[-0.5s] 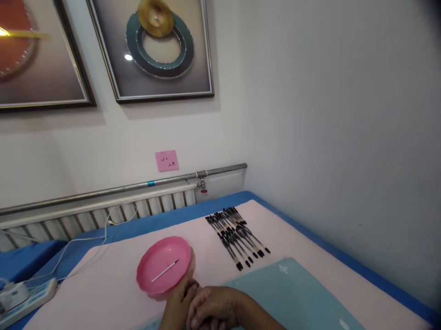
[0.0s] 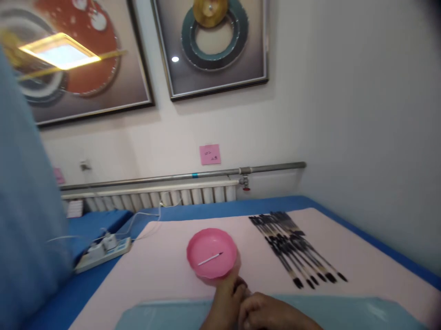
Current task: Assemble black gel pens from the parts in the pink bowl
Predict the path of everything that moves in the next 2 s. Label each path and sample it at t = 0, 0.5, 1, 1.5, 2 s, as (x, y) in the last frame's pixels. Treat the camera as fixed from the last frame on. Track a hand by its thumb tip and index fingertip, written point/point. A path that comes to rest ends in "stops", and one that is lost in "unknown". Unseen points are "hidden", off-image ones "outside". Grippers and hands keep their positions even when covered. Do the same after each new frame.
left hand: (245, 287)/(250, 288) (243, 288)/(250, 288) (224, 293)/(225, 282) (193, 260)/(163, 231) (207, 250)/(184, 230)

